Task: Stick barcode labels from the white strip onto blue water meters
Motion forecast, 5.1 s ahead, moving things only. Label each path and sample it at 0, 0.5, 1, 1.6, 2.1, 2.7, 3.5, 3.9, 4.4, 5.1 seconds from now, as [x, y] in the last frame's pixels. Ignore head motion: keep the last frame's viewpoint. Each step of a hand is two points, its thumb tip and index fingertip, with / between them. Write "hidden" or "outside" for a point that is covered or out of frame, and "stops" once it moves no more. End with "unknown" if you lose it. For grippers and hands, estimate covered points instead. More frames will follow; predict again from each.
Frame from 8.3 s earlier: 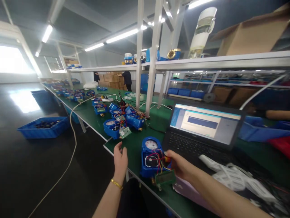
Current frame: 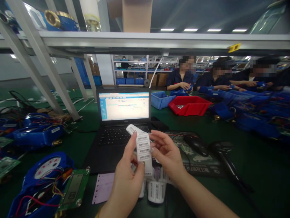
white strip of barcode labels: [147, 163] [144, 169] [143, 169] [142, 170] [146, 164] [150, 166] [148, 167] [153, 172] [150, 170] [148, 176]
left hand: [143, 161]/[133, 134] [131, 141]/[127, 144] [123, 142]/[123, 150] [125, 147]/[123, 151] [133, 164]/[131, 171] [147, 169]/[155, 162] [131, 158]/[131, 156] [143, 167]/[142, 145] [139, 151]/[141, 139] [127, 145]/[128, 137]
right hand: [151, 149]/[152, 134] [151, 153]/[148, 138] [152, 153]/[149, 139] [151, 160]/[148, 151] [158, 150]/[152, 133] [155, 146]/[150, 141] [157, 154]/[148, 136] [163, 152]/[155, 136] [162, 148]/[157, 140] [150, 157]/[146, 147]

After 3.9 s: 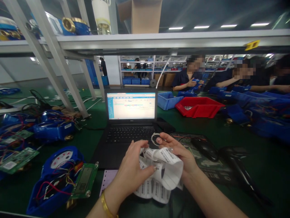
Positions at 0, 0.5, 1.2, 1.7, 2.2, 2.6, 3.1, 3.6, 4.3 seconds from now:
white strip of barcode labels: [159, 171] [155, 169] [153, 175] [153, 174] [155, 174] [152, 172] [150, 171] [154, 165] [153, 169]
left hand: [148, 166]/[148, 144] [146, 149]/[147, 138] [133, 143]/[134, 135] [130, 163]/[132, 157] [137, 153]/[143, 156] [133, 145]/[138, 142] [131, 153]/[133, 149] [143, 156]/[143, 139] [140, 143]/[134, 144]
right hand: [170, 153]/[162, 136] [168, 149]/[164, 140] [156, 156]/[152, 147] [161, 147]/[160, 142] [161, 156]/[152, 145] [157, 152]/[154, 151] [151, 158]/[151, 156] [161, 145]/[159, 147] [165, 149]/[165, 151]

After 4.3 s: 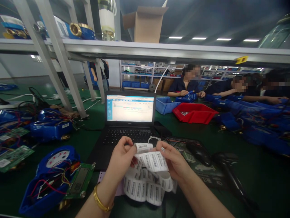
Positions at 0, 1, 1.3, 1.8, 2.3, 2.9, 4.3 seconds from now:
blue water meter with wired circuit board: [52, 178] [52, 178] [52, 178] [52, 178] [52, 178] [52, 178] [46, 194]
white strip of barcode labels: [149, 171] [145, 165] [152, 162] [153, 166] [155, 171] [152, 172] [151, 177]
left hand: [137, 145]/[131, 146] [142, 143]/[133, 131] [157, 154]/[147, 137] [153, 147]/[150, 139] [152, 148]/[153, 153] [146, 144]/[148, 156] [56, 169]/[64, 158]
right hand: [161, 151]/[161, 153] [156, 151]/[156, 153] [160, 152]/[159, 143] [159, 154]/[158, 144] [159, 151]/[157, 150] [158, 155]/[153, 157] [85, 193]/[87, 197]

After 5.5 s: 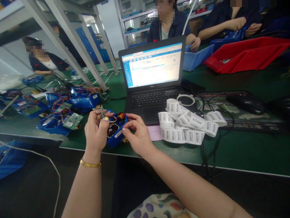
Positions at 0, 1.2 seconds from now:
right hand: [124, 129]/[124, 130] [122, 129]/[126, 118]

